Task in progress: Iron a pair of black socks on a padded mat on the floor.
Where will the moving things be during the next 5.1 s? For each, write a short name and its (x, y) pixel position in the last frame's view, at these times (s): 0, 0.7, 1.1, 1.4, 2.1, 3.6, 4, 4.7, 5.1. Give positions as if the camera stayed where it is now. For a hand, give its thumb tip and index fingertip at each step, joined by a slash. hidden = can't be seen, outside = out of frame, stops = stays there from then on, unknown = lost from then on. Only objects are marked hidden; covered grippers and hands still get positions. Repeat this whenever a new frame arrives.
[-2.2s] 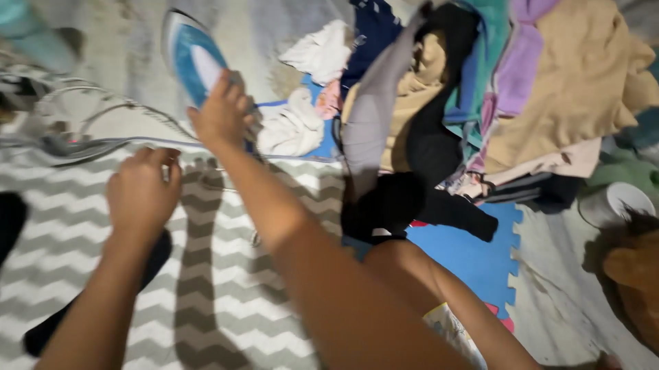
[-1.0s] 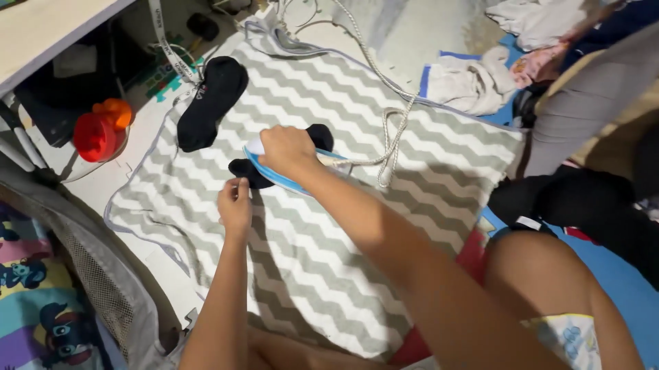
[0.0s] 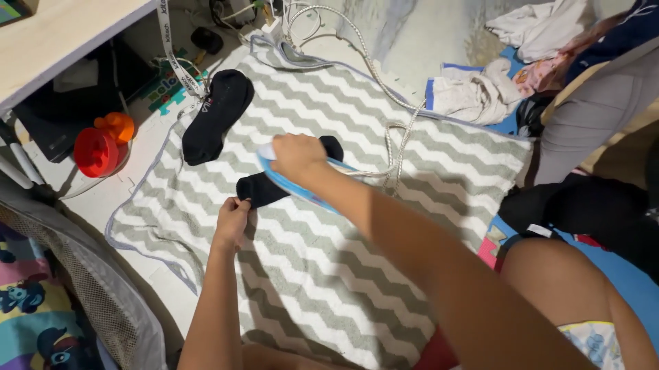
blue and white iron: (304, 177) (312, 177) (333, 193) (312, 169) (338, 150) (305, 193) (294, 201) (315, 224) (291, 186)
black ankle sock: (278, 179) (278, 177) (285, 175) (278, 177) (293, 171) (300, 161) stops
left hand: (247, 199)/(246, 204) (248, 199)/(252, 194) (247, 204)/(242, 181) (249, 204)/(240, 178) (254, 199)/(246, 176) (244, 209)/(231, 205) (233, 212)/(233, 209) (240, 212)/(240, 209) (240, 213)/(242, 210)
right hand: (275, 165)/(281, 153) (282, 169)/(293, 155) (305, 183)/(317, 168) (286, 150)/(295, 141) (316, 128)/(322, 124) (282, 184)/(288, 161) (268, 182)/(275, 175) (293, 210)/(295, 191) (273, 169)/(273, 154)

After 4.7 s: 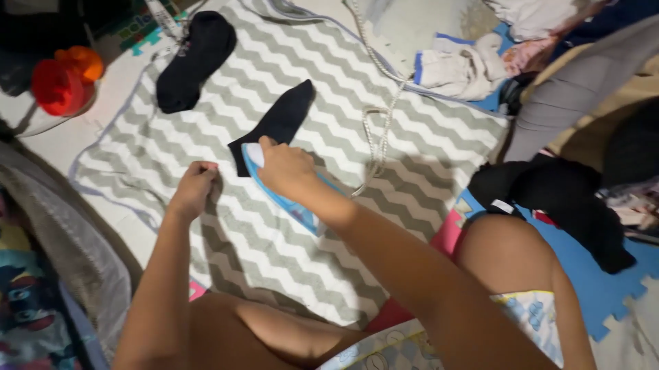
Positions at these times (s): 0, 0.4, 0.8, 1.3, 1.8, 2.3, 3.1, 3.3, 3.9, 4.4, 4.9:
blue and white iron: (288, 185) (267, 144) (284, 170) (279, 131) (293, 146) (304, 128) (322, 116) (316, 112) (369, 64) (338, 114) (277, 153)
black ankle sock: (278, 123) (278, 123) (278, 123) (254, 128) (254, 123) (258, 119) (267, 125) (264, 124) (240, 66) (286, 128) (286, 128)
left hand: (214, 169)/(215, 166) (215, 171)/(217, 167) (214, 159)/(215, 162) (232, 163)/(210, 161) (237, 157)/(207, 154) (237, 155)/(205, 153) (241, 157)/(207, 155) (239, 159)/(206, 156) (221, 68)/(205, 56) (245, 182)/(241, 165) (209, 170)/(220, 174)
right hand: (265, 169)/(269, 150) (248, 125)/(248, 109) (258, 164)/(269, 139) (257, 115)/(257, 103) (274, 118)/(278, 109) (285, 105)/(288, 92) (298, 97)/(310, 76) (295, 91)/(307, 72) (341, 24)/outside (307, 90)/(326, 64) (253, 136)/(256, 129)

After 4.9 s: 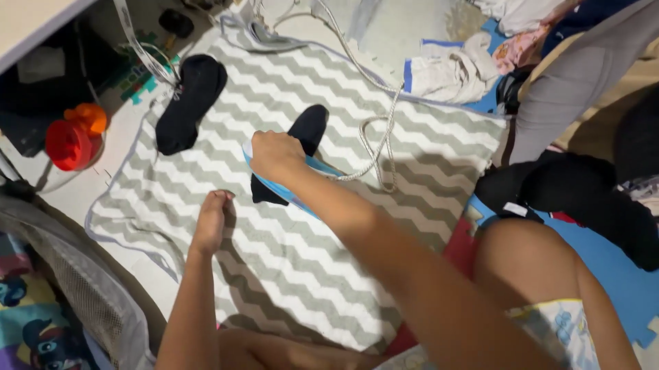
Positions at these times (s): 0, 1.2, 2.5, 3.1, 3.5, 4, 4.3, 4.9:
blue and white iron: (286, 173) (291, 197) (315, 150) (336, 147) (338, 127) (333, 128) (327, 138) (339, 163)
black ankle sock: (297, 144) (297, 144) (280, 156) (291, 148) (290, 139) (290, 140) (291, 146) (289, 137)
left hand: (221, 197)/(232, 199) (224, 192)/(230, 193) (276, 195)/(248, 175) (273, 137)/(261, 123) (271, 181)/(252, 164) (270, 174)/(256, 168) (274, 184)/(247, 161) (274, 182)/(247, 163)
right hand: (261, 159)/(263, 152) (268, 182)/(266, 176) (288, 135)/(304, 118) (312, 139)/(322, 120) (313, 113)/(321, 97) (314, 103)/(318, 94) (314, 112)/(313, 105) (322, 145)/(326, 131)

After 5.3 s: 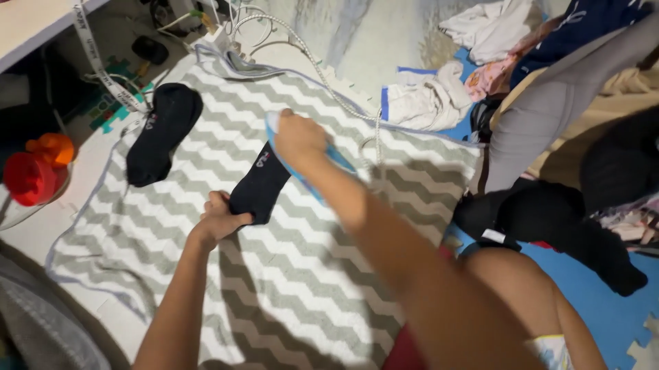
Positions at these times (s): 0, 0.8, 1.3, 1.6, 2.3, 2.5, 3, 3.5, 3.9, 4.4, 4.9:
blue and white iron: (306, 152) (311, 159) (293, 199) (268, 187) (265, 219) (254, 217) (256, 228) (240, 209) (288, 223) (353, 21) (360, 22)
black ankle sock: (264, 177) (265, 176) (252, 185) (249, 181) (249, 181) (249, 181) (249, 181) (249, 181) (249, 181) (266, 175) (290, 122)
left hand: (253, 216)/(225, 195) (254, 220)/(227, 199) (248, 220)/(219, 203) (226, 222)/(204, 206) (212, 241)/(189, 228) (204, 249)/(180, 233) (211, 252)/(187, 234) (200, 250)/(189, 235) (203, 238)/(186, 224) (253, 238)/(248, 203) (254, 114)/(256, 94)
right hand: (286, 132)/(290, 118) (297, 135)/(306, 119) (268, 192)/(281, 168) (248, 170)/(249, 159) (242, 197)/(248, 179) (222, 208)/(230, 187) (229, 216)/(232, 200) (217, 197)/(217, 192) (261, 206)/(292, 191) (366, 50)/(375, 29) (363, 58)/(383, 41)

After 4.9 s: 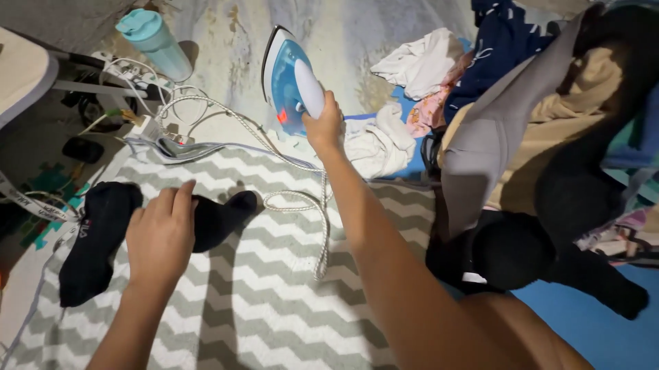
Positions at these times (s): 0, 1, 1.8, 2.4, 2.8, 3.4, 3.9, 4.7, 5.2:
blue and white iron: (292, 84) (290, 98) (286, 105) stops
black ankle sock: (211, 221) (229, 233) outside outside outside (8, 328) (91, 222) (37, 304) (37, 304)
left hand: (190, 203)/(190, 182) (213, 204)/(213, 190) (30, 343)/outside outside outside outside (87, 245)/(51, 237) (166, 242)/(161, 218) (432, 268)/(431, 250)
right hand: (305, 115)/(321, 96) (297, 134)/(319, 106) (132, 333)/(148, 307) outside/(35, 326) (29, 330)/(45, 290) (126, 263)/(130, 288) (127, 195)/(109, 167) (76, 191)/(42, 166) (397, 225)/(385, 209)

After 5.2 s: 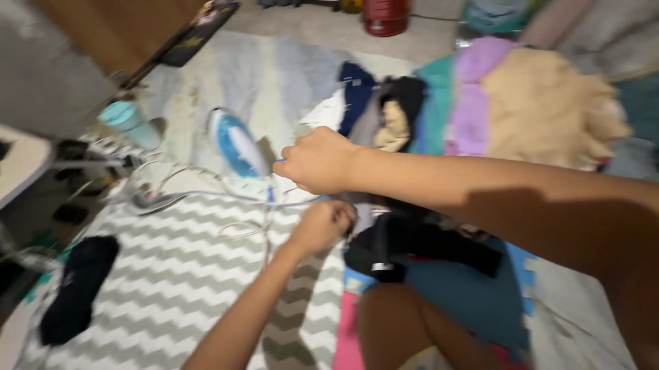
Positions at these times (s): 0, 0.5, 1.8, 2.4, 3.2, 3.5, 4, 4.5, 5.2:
black ankle sock: (458, 247) (458, 247) (297, 195) (127, 313) (104, 310) (137, 280) (131, 278) (96, 333) (93, 310)
left hand: (348, 220)/(348, 211) (386, 249)/(388, 218) (224, 153)/(260, 145) outside/(29, 278) (116, 332)/(131, 328) (153, 322)/(159, 313) (139, 314)/(121, 314) (91, 302)/(86, 293) (27, 330)/(19, 327)
right hand: (299, 180)/(291, 172) (372, 204)/(362, 204) (251, 139)/(260, 138) (150, 290)/(167, 278) (104, 228)/(104, 225) (153, 212)/(151, 209) (164, 212)/(158, 201) (110, 320)/(114, 281) (152, 246)/(171, 241)

